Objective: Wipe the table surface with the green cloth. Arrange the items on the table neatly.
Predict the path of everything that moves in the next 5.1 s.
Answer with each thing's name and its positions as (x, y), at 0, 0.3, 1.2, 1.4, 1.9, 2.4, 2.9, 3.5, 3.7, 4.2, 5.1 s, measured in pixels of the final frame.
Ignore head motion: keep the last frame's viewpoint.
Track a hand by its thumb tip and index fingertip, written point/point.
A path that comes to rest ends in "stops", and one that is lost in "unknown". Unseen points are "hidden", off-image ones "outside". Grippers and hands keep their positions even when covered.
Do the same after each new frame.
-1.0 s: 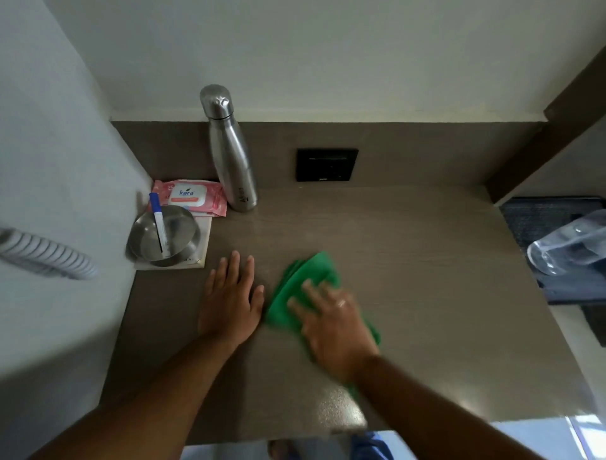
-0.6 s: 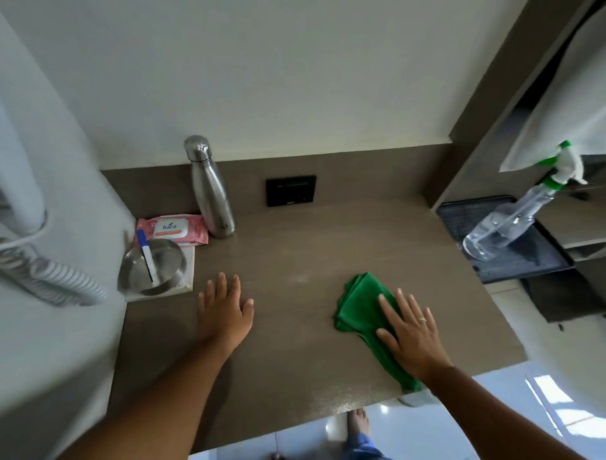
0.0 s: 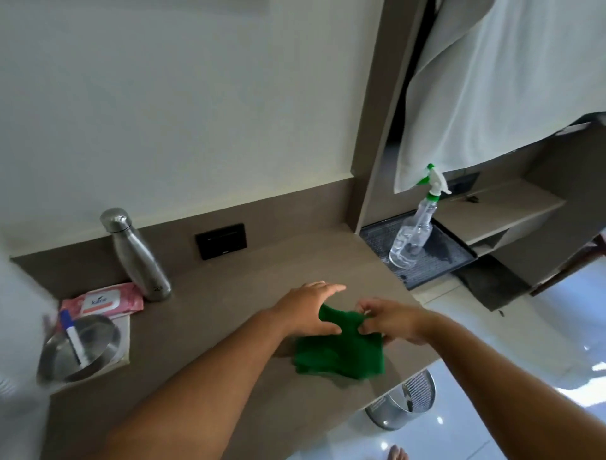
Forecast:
green cloth: (341, 345) (435, 292) (464, 225) (422, 229) stops
steel water bottle: (139, 259) (139, 259) (139, 259) (139, 259) (139, 259) (139, 259) (141, 258) (299, 204) (341, 197) (346, 201) (351, 198)
round steel bowl: (80, 348) (80, 348) (80, 348) (80, 348) (80, 348) (80, 348) (95, 349) (257, 258) (305, 238) (324, 234) (326, 233)
white marker with blue cap: (74, 338) (74, 338) (74, 338) (74, 338) (74, 338) (74, 338) (84, 339) (249, 252) (301, 233) (323, 233) (324, 237)
left hand: (343, 327)/(343, 292) (391, 301)/(387, 300) (455, 253)/(448, 252) (446, 259)/(443, 254) (361, 276)/(357, 270) (120, 339)/(114, 336) (109, 382)/(108, 380) (263, 293)/(266, 286) (309, 265)/(311, 263) (328, 270)/(332, 264) (273, 280)/(267, 273)
right hand: (365, 325)/(359, 319) (441, 267)/(435, 267) (450, 209)/(446, 201) (452, 216)/(441, 210) (408, 268)/(393, 262) (184, 233)/(177, 213) (117, 232)/(116, 210) (298, 172)/(295, 154) (339, 169)/(337, 154) (352, 171)/(348, 165) (332, 243)/(336, 251)

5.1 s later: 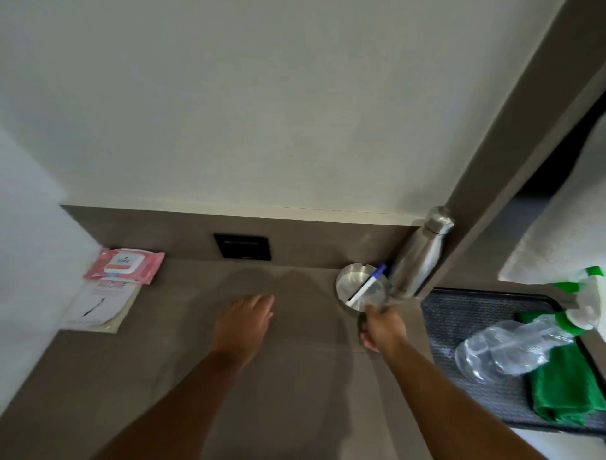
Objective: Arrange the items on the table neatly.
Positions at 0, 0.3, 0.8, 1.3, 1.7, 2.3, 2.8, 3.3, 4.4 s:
round steel bowl: (362, 287) (361, 290) (293, 281) (367, 288) (371, 290) stops
white marker with blue cap: (366, 285) (365, 288) (281, 275) (367, 283) (374, 284) (354, 264) (297, 274) (263, 268) (115, 276)
pink wet wipes pack: (125, 265) (125, 265) (125, 265) (123, 265) (122, 265) (120, 264) (217, 277) (223, 268) (199, 265)
left hand: (268, 319)/(267, 306) (173, 316)/(171, 301) (121, 276)/(118, 264) (133, 280)/(129, 265) (134, 282)/(129, 267) (138, 280)/(131, 265) (218, 297)/(223, 279) (213, 284)/(218, 275) (78, 297)/(82, 307)
right hand: (367, 301)/(368, 314) (354, 311)/(360, 314) (286, 306)/(289, 303) (357, 308)/(371, 308) (375, 299)/(393, 308) (341, 267)/(347, 281) (284, 271)/(286, 286) (241, 263)/(242, 280) (103, 218)/(115, 245)

